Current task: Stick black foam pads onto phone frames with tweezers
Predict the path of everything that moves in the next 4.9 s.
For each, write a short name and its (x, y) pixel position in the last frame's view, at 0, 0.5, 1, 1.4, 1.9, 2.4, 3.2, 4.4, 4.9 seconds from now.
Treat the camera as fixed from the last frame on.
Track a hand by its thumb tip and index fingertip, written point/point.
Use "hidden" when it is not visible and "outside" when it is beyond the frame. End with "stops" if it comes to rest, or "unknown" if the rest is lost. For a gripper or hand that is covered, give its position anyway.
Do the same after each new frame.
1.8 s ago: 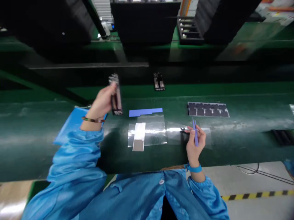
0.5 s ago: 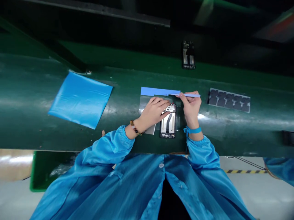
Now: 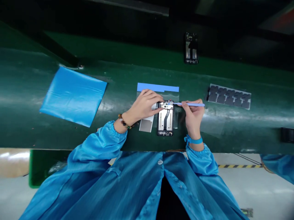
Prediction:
purple tweezers: (188, 105) (185, 106) (189, 107) (178, 123) (167, 124) (168, 124) (179, 135) hidden hidden
left hand: (166, 111)/(166, 105) (165, 111)/(168, 109) (166, 112)/(169, 112) (154, 127)/(157, 118) (151, 132)/(151, 126) (150, 131)/(150, 126) (161, 139)/(162, 140) (184, 127)/(179, 111) unknown
right hand: (186, 104)/(193, 106) (182, 107)/(190, 109) (187, 106)/(194, 110) (174, 124)/(181, 125) (165, 126)/(169, 127) (168, 125)/(173, 127) (176, 136)/(181, 139) unknown

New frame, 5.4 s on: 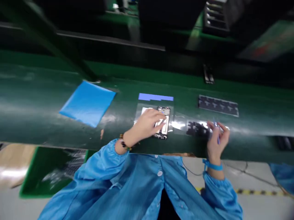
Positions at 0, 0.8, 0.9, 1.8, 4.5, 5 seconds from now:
black phone frame: (162, 122) (164, 119) (164, 119) (164, 126) (167, 74) (167, 74)
purple tweezers: (218, 133) (214, 129) (215, 130) (179, 120) (114, 146) (121, 142)
clear sheet of black foam pads: (202, 130) (210, 126) (209, 126) (196, 126) (196, 126) hidden
left hand: (168, 126)/(168, 122) (193, 147)/(193, 136) (188, 137)/(189, 129) (163, 117)/(167, 110) unknown
right hand: (220, 131)/(221, 126) (212, 128)/(215, 131) (212, 128)/(216, 132) (176, 118)/(182, 123) (117, 147)/(109, 146) (123, 144)/(114, 141)

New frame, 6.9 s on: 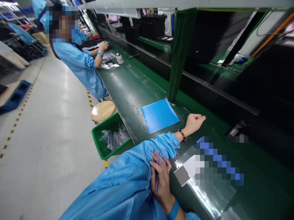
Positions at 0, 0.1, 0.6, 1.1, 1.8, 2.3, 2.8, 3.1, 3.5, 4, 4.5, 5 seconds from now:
purple tweezers: (157, 171) (158, 173) (154, 160) (153, 156) (151, 156) stops
blue plastic film sheet: (159, 116) (159, 116) (155, 118) (149, 112) (149, 109) (146, 112) (145, 110) (151, 111) (152, 110) (138, 106) (169, 121) (149, 107)
left hand: (212, 117)/(199, 125) (209, 118)/(196, 125) (153, 124)/(150, 114) (154, 122)/(148, 113) (151, 119)/(145, 112) (149, 118)/(143, 113) (151, 120)/(146, 113) (152, 120)/(147, 114) (154, 122)/(150, 116) (152, 120)/(146, 113) (157, 128)/(159, 123) (155, 124)/(152, 116)
right hand: (158, 172)/(153, 167) (157, 173)/(153, 168) (149, 166)/(151, 158) (148, 163)/(151, 155) stops

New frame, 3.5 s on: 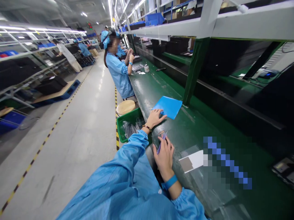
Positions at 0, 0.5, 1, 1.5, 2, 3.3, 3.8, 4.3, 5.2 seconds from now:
purple tweezers: (162, 142) (162, 142) (162, 141) (161, 142) (162, 142) (163, 141) (165, 144) (158, 136) (156, 126)
blue plastic film sheet: (168, 107) (158, 102) (181, 118) (166, 104) (177, 108) (178, 113) stops
left hand: (169, 118)/(166, 113) (167, 116)/(163, 110) (170, 123)/(173, 120) (169, 119)/(167, 113) (172, 123)/(172, 116) (171, 123)/(171, 119) (165, 100)/(162, 97) (167, 101)/(168, 101) (155, 94)/(155, 95)
right hand: (159, 147)/(161, 141) (159, 147)/(161, 140) (159, 147)/(160, 140) (159, 147)/(161, 140) (159, 147)/(161, 139) (159, 146)/(161, 139) (159, 149)/(164, 138) (154, 141)/(159, 131) (152, 129)/(155, 123)

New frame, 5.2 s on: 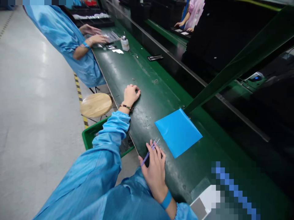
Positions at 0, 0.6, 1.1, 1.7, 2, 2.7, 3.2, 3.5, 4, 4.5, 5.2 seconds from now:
tiny dark component: (134, 79) (133, 79) (137, 80) (138, 80) (139, 80) (139, 81) (137, 80) (137, 81) (138, 81) (142, 80) (153, 91)
left hand: (142, 93)/(141, 93) (136, 83)/(134, 81) (138, 83)/(138, 82) (140, 84)/(139, 82) (141, 84)/(139, 82) (140, 85)/(139, 84) (139, 84)/(137, 85) (139, 84)/(137, 84) (139, 85)/(137, 84) (141, 85)/(141, 84) (150, 96)/(151, 94)

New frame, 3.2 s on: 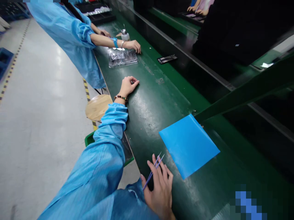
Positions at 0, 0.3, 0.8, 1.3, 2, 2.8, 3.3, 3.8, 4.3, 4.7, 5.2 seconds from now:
black phone frame: (167, 59) (167, 59) (167, 59) (167, 59) (167, 59) (193, 68) (221, 106) outside hidden outside outside
purple tweezers: (153, 172) (153, 171) (153, 172) (153, 171) (153, 171) (159, 158) (161, 158) outside outside outside outside
tiny dark component: (138, 81) (138, 82) (139, 83) (143, 81) (156, 95) (169, 104) (178, 110) (178, 110) (178, 110) (178, 110) hidden
left hand: (141, 84)/(139, 85) (141, 84)/(139, 85) (141, 85)/(140, 85) (144, 85)/(143, 84) (154, 99)/(155, 96) (184, 75)/(180, 68) unknown
right hand: (148, 177)/(150, 165) (149, 177)/(150, 165) (149, 178)/(150, 165) (150, 176)/(150, 165) (150, 177)/(150, 165) (154, 169)/(152, 164) (152, 171)/(154, 162) outside outside outside outside

